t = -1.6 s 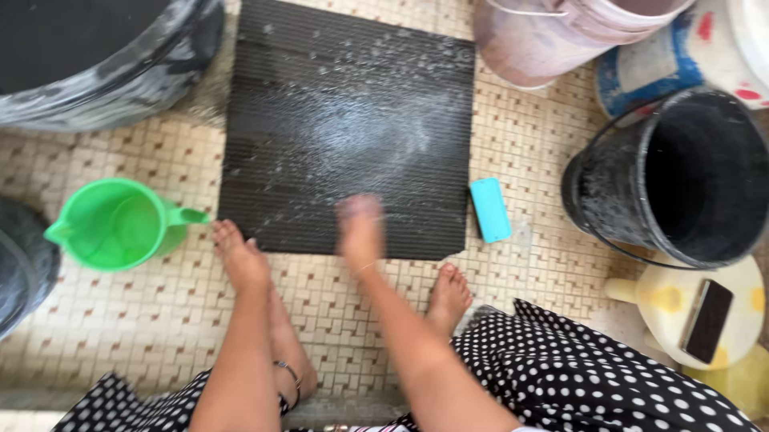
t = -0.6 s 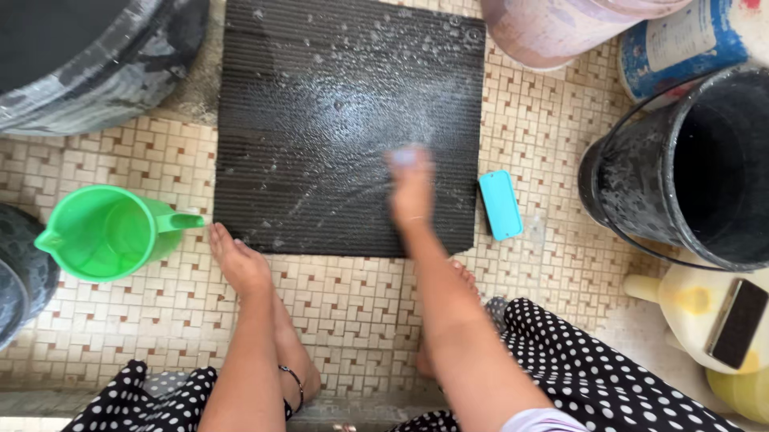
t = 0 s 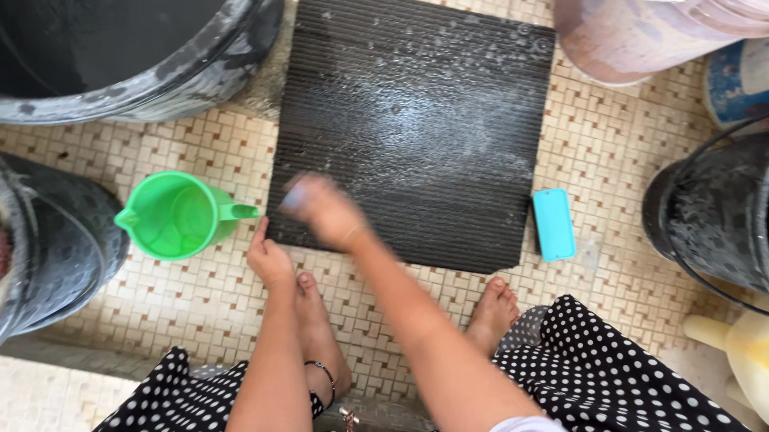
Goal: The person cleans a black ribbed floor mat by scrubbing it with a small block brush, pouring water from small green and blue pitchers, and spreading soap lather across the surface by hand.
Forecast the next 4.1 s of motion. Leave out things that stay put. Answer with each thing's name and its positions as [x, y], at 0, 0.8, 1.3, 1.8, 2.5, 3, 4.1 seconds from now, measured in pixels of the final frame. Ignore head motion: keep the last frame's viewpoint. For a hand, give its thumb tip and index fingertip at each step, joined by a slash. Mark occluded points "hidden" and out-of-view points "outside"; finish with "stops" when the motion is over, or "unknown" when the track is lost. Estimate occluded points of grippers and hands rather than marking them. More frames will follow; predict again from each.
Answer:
blue soap bar: [294, 198] [395, 113] [380, 166] [366, 218] [380, 217] [362, 216] [387, 211]
left hand: [267, 242]/[265, 219] [263, 245]/[242, 225] [266, 245]/[249, 224] [270, 235]/[248, 220] [346, 243]/[340, 228] [359, 232]/[359, 226] [359, 230]/[356, 219]
right hand: [306, 208]/[302, 190] [385, 127]/[382, 109] [333, 184]/[305, 165] [366, 231]/[376, 208] [396, 232]/[392, 223] [366, 236]/[369, 228] [385, 216]/[378, 218]

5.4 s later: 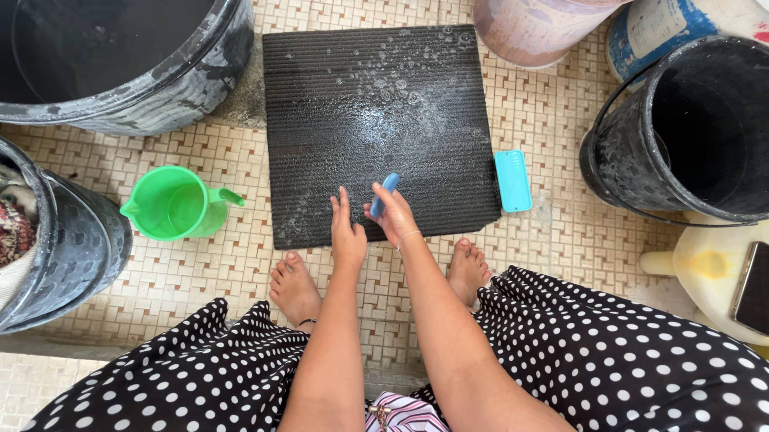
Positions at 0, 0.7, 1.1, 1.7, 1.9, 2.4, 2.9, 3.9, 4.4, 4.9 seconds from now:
blue soap bar: [383, 194] [391, 200] [394, 198] [394, 196] [390, 197] [387, 182] [385, 135] [374, 76] [369, 64] [295, 82]
left hand: [353, 227]/[341, 189] [368, 227]/[364, 182] [368, 223]/[368, 179] [365, 192]/[368, 182] [362, 191]/[362, 185] [359, 162]/[353, 160] [299, 72]/[286, 70] [281, 210]/[287, 162] [280, 207]/[287, 152] [280, 207]/[286, 153]
right hand: [377, 187]/[378, 193] [372, 192]/[371, 195] [375, 190]/[371, 190] [380, 185]/[375, 190] [375, 186]/[369, 191] [369, 170]/[361, 170] [381, 126]/[389, 113] [361, 105]/[353, 84] [371, 90]/[356, 76] [314, 99]/[293, 83]

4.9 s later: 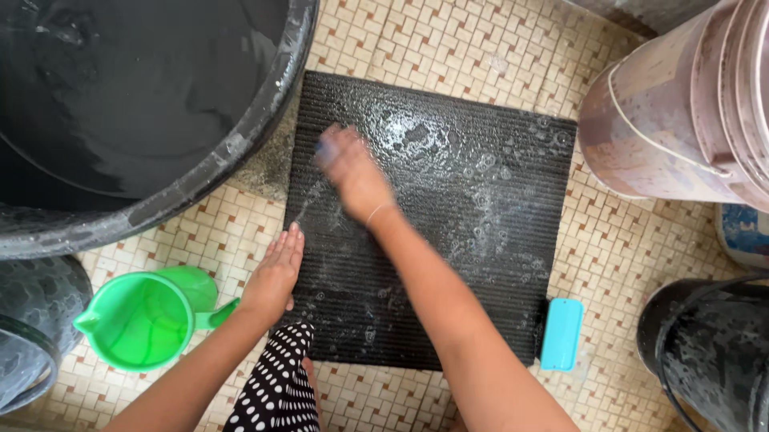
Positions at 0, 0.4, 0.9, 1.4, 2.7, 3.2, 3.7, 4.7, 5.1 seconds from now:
blue soap bar: [326, 151] [375, 132] hidden hidden hidden hidden hidden [330, 266] [421, 314]
left hand: [280, 300]/[298, 234] [281, 297]/[298, 235] [282, 286]/[300, 234] [288, 278]/[303, 237] [289, 271]/[299, 236] [281, 295]/[299, 232] [260, 282]/[273, 252] [251, 306]/[260, 288] [253, 315]/[263, 289]
right hand: [346, 172]/[324, 149] [317, 182]/[301, 155] [414, 117]/[417, 90] [423, 114]/[433, 88] [477, 121]/[478, 90] [398, 187]/[396, 163] [513, 245]/[515, 224] [340, 288]/[326, 270] [424, 336]/[410, 321]

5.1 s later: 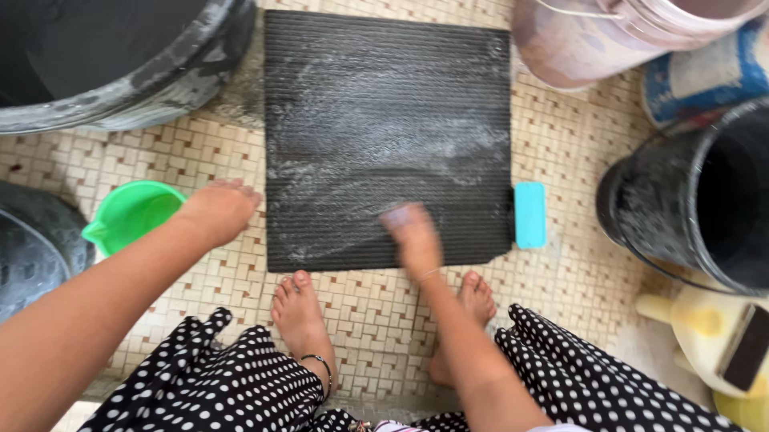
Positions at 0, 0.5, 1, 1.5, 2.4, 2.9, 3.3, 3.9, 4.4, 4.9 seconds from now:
blue soap bar: [398, 216] [380, 239] [491, 225] [462, 217] [394, 224] [367, 243] [368, 242] [376, 236] [384, 234] [395, 204]
green plastic pitcher: [136, 215] [136, 215] [136, 215] [136, 215] [136, 215] [136, 215] [136, 215] [136, 215] [145, 237] [154, 240]
left hand: [245, 224]/[251, 201] [271, 226]/[281, 198] [276, 240]/[286, 213] [274, 240]/[285, 214] [268, 226]/[272, 207] [266, 196]/[267, 197] [225, 200]/[225, 194] [184, 233]/[187, 233] [176, 209]/[183, 208] [399, 221]/[402, 224]
right hand: [404, 232]/[388, 221] [381, 244]/[380, 232] [478, 235]/[479, 213] [486, 221]/[494, 209] [391, 242]/[386, 219] [371, 241]/[359, 220] [371, 235]/[360, 220] [379, 226]/[369, 213] [387, 220]/[377, 209] [391, 202]/[395, 179]

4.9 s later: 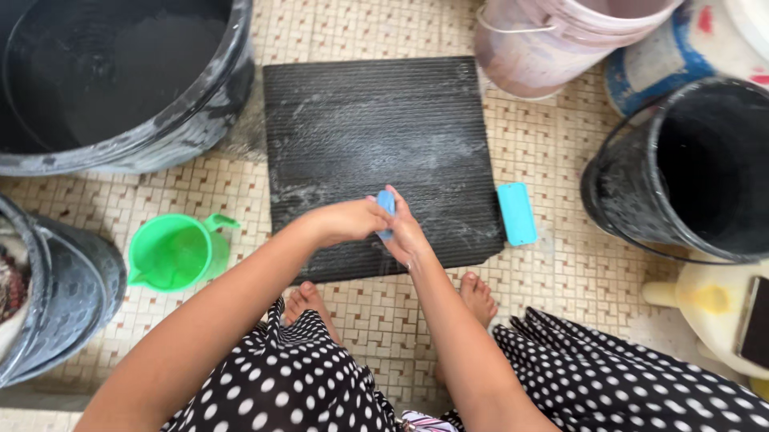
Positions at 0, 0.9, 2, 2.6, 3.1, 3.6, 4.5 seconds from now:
blue soap bar: [386, 212] [410, 230] [467, 168] [585, 227] stops
turquoise block scrub brush: [517, 214] [517, 214] [517, 214] [525, 197] [321, 262] [334, 255] [478, 204]
left hand: [386, 222]/[391, 226] [197, 250]/[193, 249] [312, 205]/[305, 189] [297, 278]/[289, 257] [292, 314]/[291, 283] [294, 310]/[297, 277] [286, 308]/[290, 279]
right hand: [383, 212]/[385, 193] [399, 229]/[404, 209] [474, 181]/[467, 162] [499, 211]/[519, 184] [336, 287]/[328, 264] [350, 282]/[343, 255] [454, 225]/[466, 216]

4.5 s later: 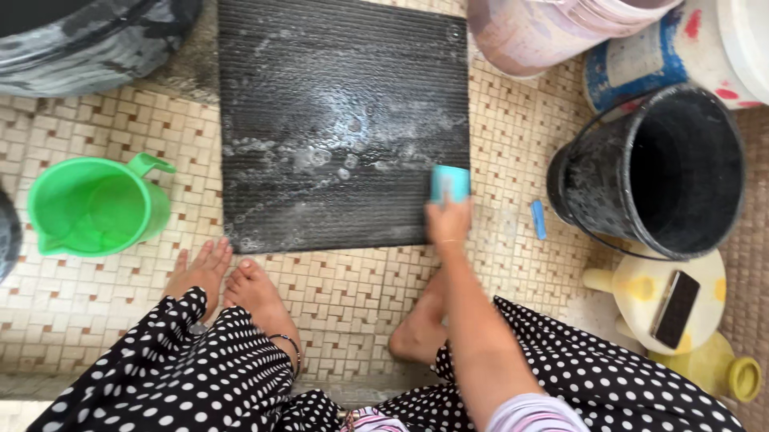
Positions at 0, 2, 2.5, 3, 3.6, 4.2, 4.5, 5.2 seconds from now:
turquoise block scrub brush: [451, 190] [174, 207] [202, 218] [217, 239] [284, 211] [418, 190] [341, 204] [311, 224]
left hand: [216, 277]/[223, 244] [243, 270]/[230, 264] [233, 289]/[247, 254] [171, 268]/[170, 257] [185, 269]/[180, 240] [225, 287]/[225, 250] [234, 277]/[239, 243] [239, 277]/[238, 241]
right hand: [418, 206]/[431, 197] [235, 232]/[203, 218] [257, 242]/[232, 222] [270, 257]/[236, 235] [324, 242]/[297, 214] [394, 220]/[407, 201] [341, 232]/[354, 215] [310, 256]/[297, 227]

